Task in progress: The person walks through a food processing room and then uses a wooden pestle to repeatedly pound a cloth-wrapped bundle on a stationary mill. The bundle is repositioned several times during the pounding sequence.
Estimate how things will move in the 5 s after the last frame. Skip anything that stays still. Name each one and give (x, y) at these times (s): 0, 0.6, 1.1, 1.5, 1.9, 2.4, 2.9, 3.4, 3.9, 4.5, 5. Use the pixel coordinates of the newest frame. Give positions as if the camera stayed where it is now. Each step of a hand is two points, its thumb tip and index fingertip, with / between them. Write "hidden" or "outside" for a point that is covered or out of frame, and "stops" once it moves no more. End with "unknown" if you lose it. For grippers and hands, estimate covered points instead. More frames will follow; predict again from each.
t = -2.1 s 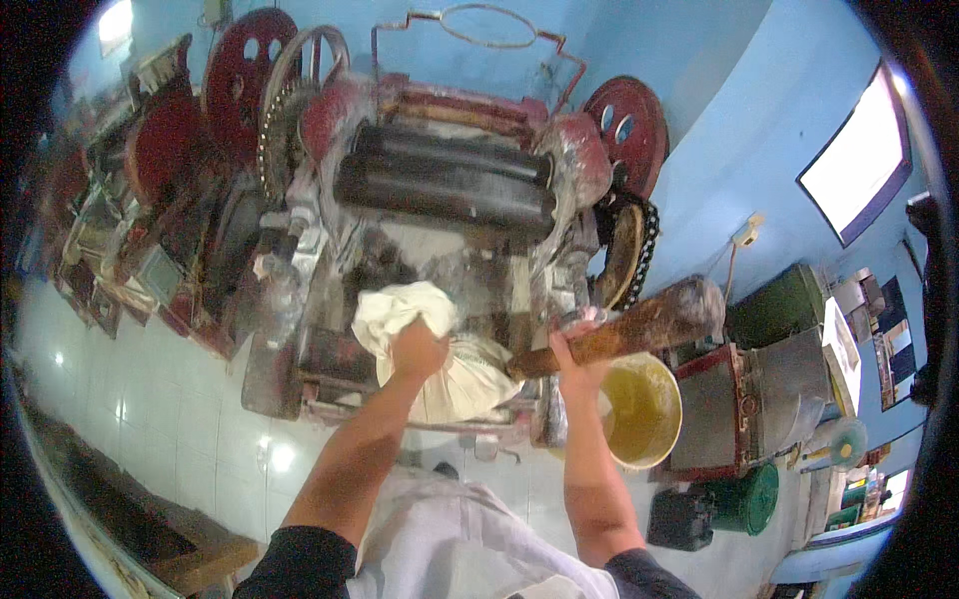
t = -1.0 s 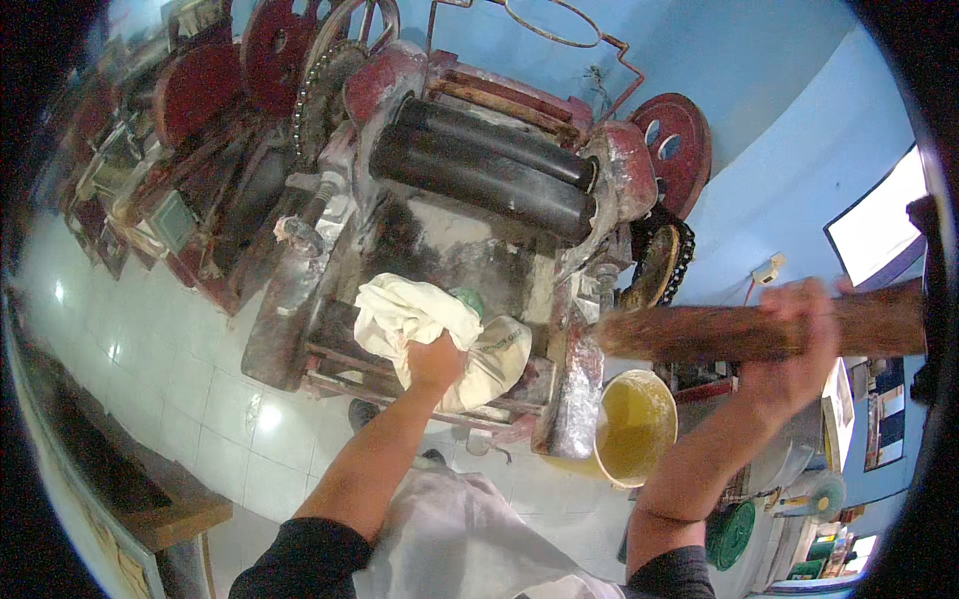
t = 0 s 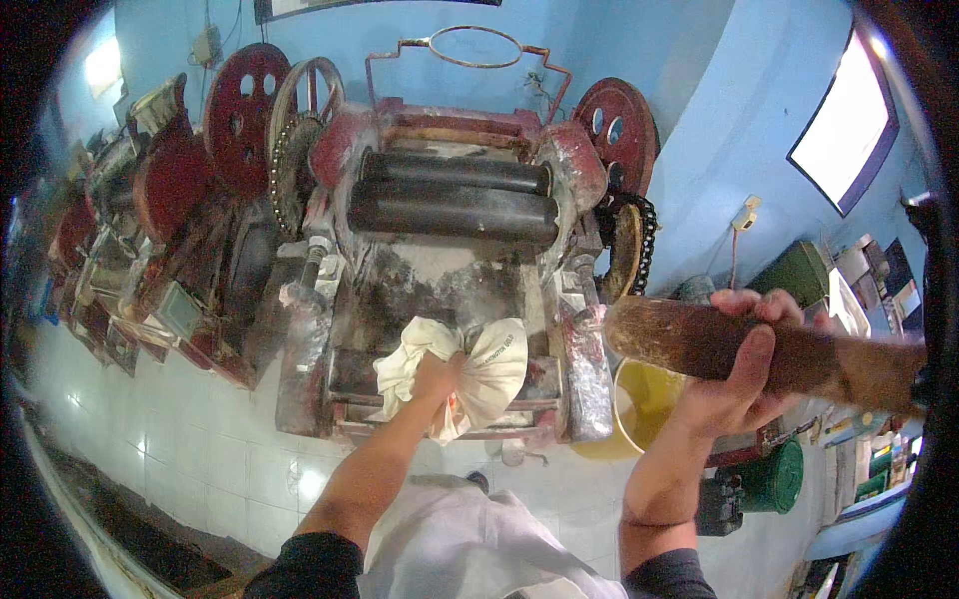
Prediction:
white cloth sack bundle: (462, 371) (447, 358) (436, 341) (442, 364) (439, 363) (429, 359) (440, 386) (451, 382) (462, 375) (434, 296) (435, 358)
wooden pestle: (794, 356) (507, 443) (817, 375) (506, 414) (768, 330) (501, 388) (852, 468) (518, 389) (542, 401) (480, 414) (822, 406)
left hand: (464, 354)/(445, 353) (437, 333)/(426, 311) (455, 336)/(435, 324) (446, 369)/(427, 346) (434, 368)/(410, 354) (425, 326)/(405, 308) (426, 418)/(436, 396) (443, 408)/(439, 391) (457, 373)/(431, 351) (400, 314)/(384, 294) (420, 342)/(405, 335)
right hand: (763, 339)/(798, 307) (471, 502)/(492, 488) (583, 438)/(670, 412) (481, 467)/(504, 448) (569, 388)/(611, 372) (481, 472)/(504, 452) (791, 419)/(866, 389) (498, 471)/(529, 445) (506, 454)/(532, 433) (475, 498)/(493, 466) (696, 355)/(783, 331)

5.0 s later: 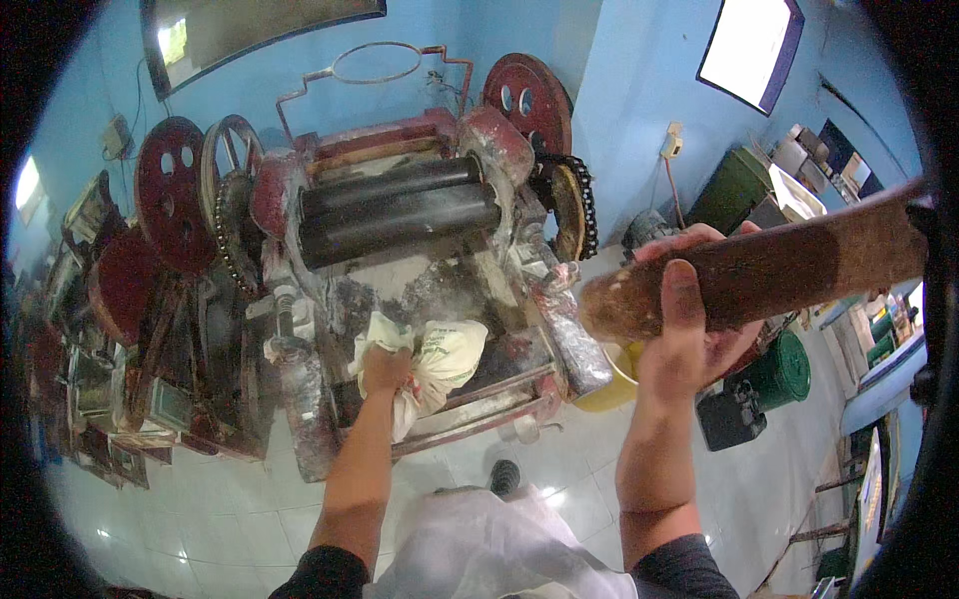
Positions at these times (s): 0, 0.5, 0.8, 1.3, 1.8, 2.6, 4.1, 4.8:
white cloth sack bundle: (427, 364) (417, 365) (403, 381) (406, 352) (450, 375) (462, 378) (462, 375) (461, 322)
wooden pestle: (787, 270) (479, 279) (513, 172) (513, 358) (856, 313) (531, 379) (698, 193) (586, 288)
left hand: (408, 354)/(392, 352) (420, 380)/(400, 365) (411, 384)/(390, 364) (369, 337)/(365, 324) (415, 353)/(415, 356) (424, 350)/(414, 362) (439, 356)/(427, 352) (479, 327)/(473, 295)
right hand: (664, 264)/(730, 223) (496, 396)/(523, 356) (472, 346)/(498, 310) (517, 436)/(532, 405) (819, 278)/(827, 229) (517, 431)/(528, 407) (561, 326)/(582, 303) (567, 402)/(583, 372)

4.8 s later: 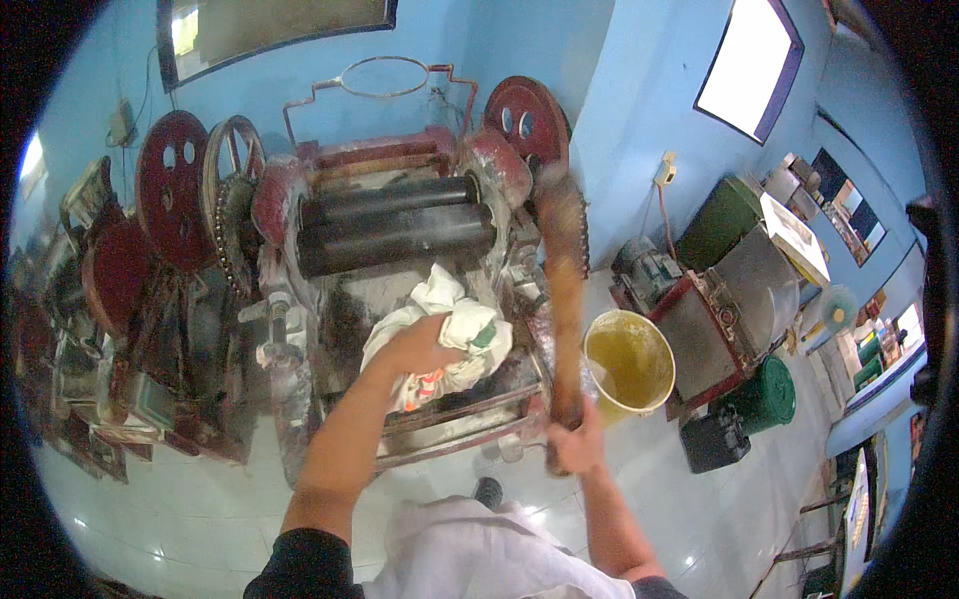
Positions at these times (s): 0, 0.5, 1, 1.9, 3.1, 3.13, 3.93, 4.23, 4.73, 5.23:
white cloth sack bundle: (442, 344) (447, 388) (439, 387) (430, 385) (433, 405) (435, 404) (435, 403) (410, 391) (433, 382) (440, 385)
wooden pestle: (565, 314) (561, 373) (761, 328) (507, 410) (754, 315) (751, 320) (496, 385) (491, 374) (771, 295) (525, 283)
left hand: (459, 350)/(454, 318) (432, 362)/(413, 349) (423, 366)/(403, 352) (437, 369)/(425, 352) (410, 383)/(399, 382) (411, 382)/(398, 382) (410, 378)/(388, 384) (377, 352)/(386, 359) (404, 372)/(397, 375) (410, 371)/(393, 372)
right hand: (545, 424)/(561, 396) (518, 426)/(540, 402) (593, 349)/(639, 324) (513, 476)/(526, 460) (695, 322)/(718, 272) (648, 347)/(673, 299) (501, 450)/(514, 429) (509, 453)/(520, 427) (710, 299)/(742, 255) (518, 402)/(532, 376)

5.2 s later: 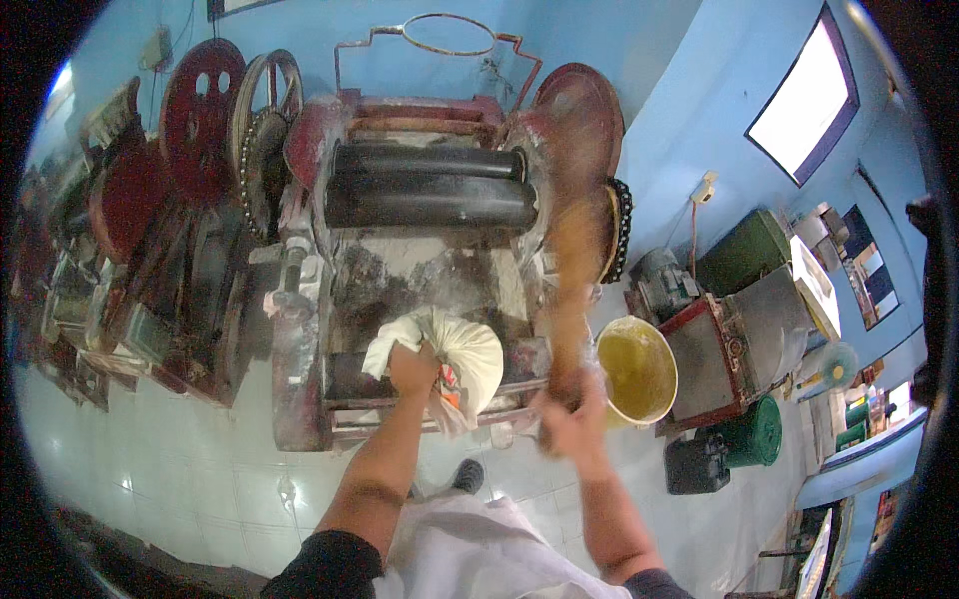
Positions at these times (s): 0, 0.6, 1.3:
white cloth sack bundle: (453, 362) (447, 364) (447, 335)
wooden pestle: (571, 277) (538, 328) (524, 359)
left hand: (424, 343)/(405, 341) (419, 341)/(397, 342) (408, 319)/(425, 315)
right hand: (541, 398)/(559, 374) (527, 428)/(543, 405) (521, 447)/(536, 425)

